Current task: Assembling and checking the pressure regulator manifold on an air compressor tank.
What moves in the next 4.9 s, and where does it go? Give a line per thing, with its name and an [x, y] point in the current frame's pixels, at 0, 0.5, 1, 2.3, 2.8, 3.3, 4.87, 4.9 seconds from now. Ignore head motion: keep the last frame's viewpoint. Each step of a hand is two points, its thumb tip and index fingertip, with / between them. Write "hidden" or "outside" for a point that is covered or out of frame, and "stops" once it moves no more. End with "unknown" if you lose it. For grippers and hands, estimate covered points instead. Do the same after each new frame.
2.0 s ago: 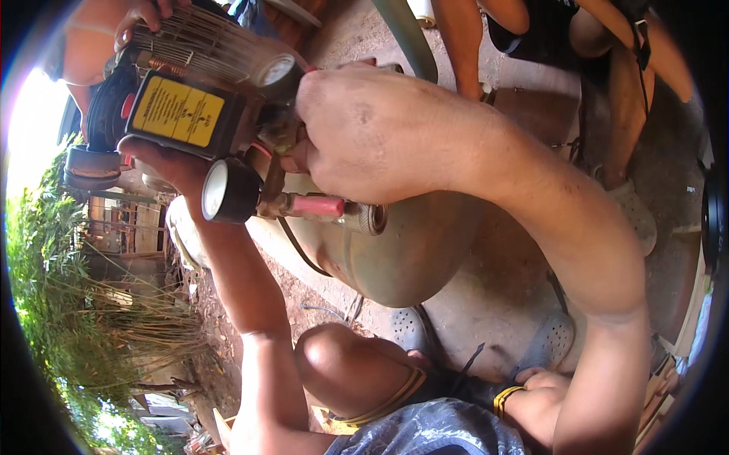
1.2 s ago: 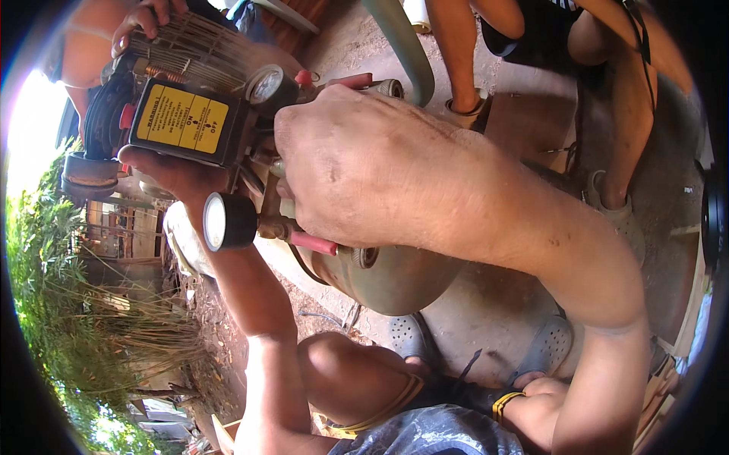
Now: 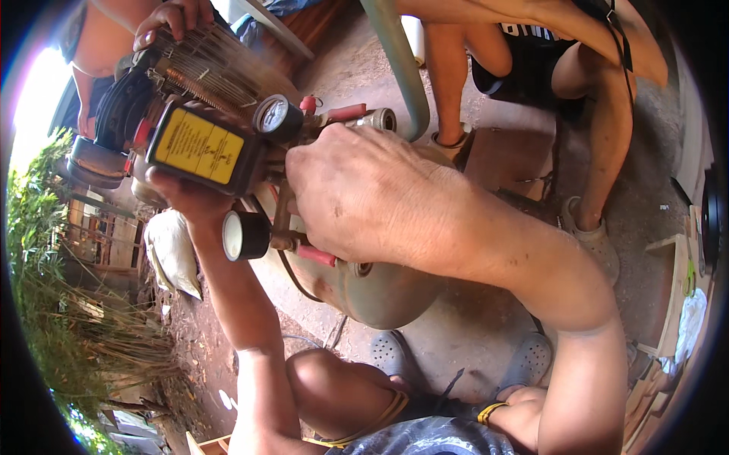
black pressure switch box with yellow label: [202, 146] [211, 132] [218, 134] [231, 127] [223, 126] [222, 125] [241, 289] [245, 293]
manifold with two gauges and red valves: [287, 184] [295, 177] [302, 179] [316, 177] [316, 175] [312, 172] [331, 168] [335, 172]
left hand: [137, 167]/[192, 95] [141, 168]/[195, 98] [150, 166]/[204, 96] [161, 156]/[220, 87] [168, 160]/[230, 87] [149, 161]/[211, 84] [195, 342]/[257, 256] [190, 342]/[261, 261]
right hand: [311, 200]/[330, 188] [311, 194]/[321, 182] [309, 200]/[313, 173] [323, 203]/[328, 165] [333, 203]/[337, 176] [322, 200]/[327, 174] [350, 177]/[331, 152] [354, 179]/[333, 155]

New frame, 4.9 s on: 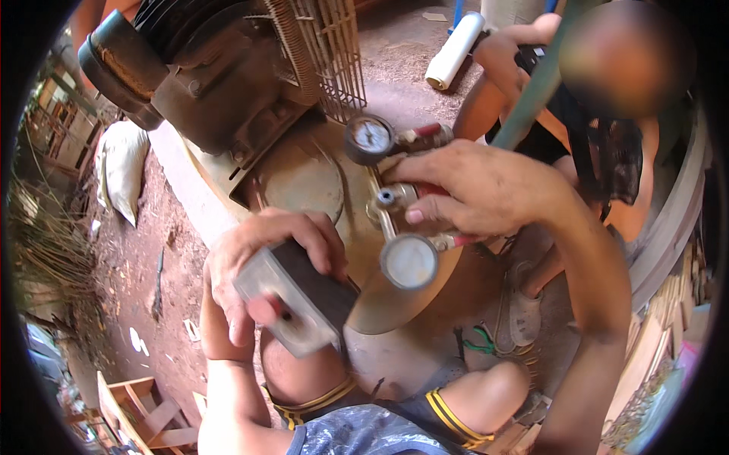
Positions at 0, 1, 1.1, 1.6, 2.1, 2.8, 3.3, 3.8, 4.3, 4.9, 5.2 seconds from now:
black pressure switch box with yellow label: [296, 298] [292, 345] stops
manifold with two gauges and red valves: [395, 198] [406, 237] [407, 243] [391, 240] [397, 253] [406, 249] [376, 231] [395, 203] [400, 194] [422, 198] [425, 205]
left hand: [217, 342]/[321, 270] [355, 306]/[359, 261] [363, 296]/[356, 267] [347, 230]/[350, 240] [352, 249]/[330, 227] [379, 280]/[358, 263] [378, 262]/[337, 235] [375, 261]/[347, 233] [365, 245]/[363, 228] [379, 273]/[362, 236] [481, 303]/[406, 285]
right hand: [415, 216]/[393, 178] [389, 244]/[422, 240] [383, 243]/[418, 243] [406, 242]/[425, 217] [428, 250]/[442, 233] [430, 233]/[440, 245] [433, 300]/[365, 223] [459, 207]/[418, 193] [447, 234]/[424, 200] [410, 226]/[437, 194] [408, 228]/[437, 193]

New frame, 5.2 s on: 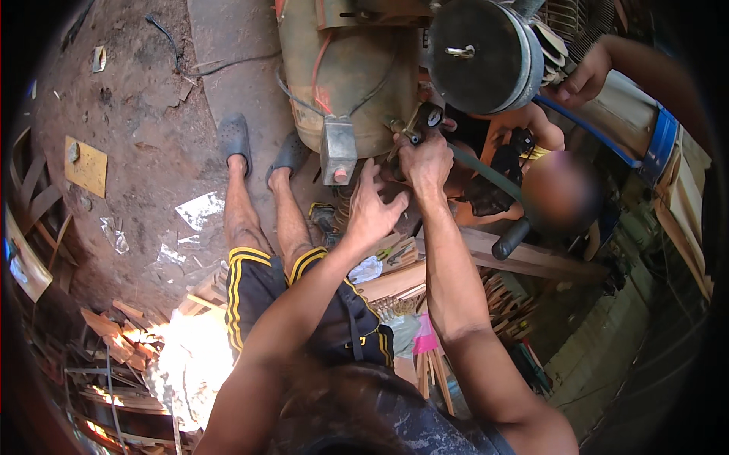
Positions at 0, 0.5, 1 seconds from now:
left hand: [405, 195]/[376, 155] [412, 165]/[403, 151] [400, 160]/[389, 148]

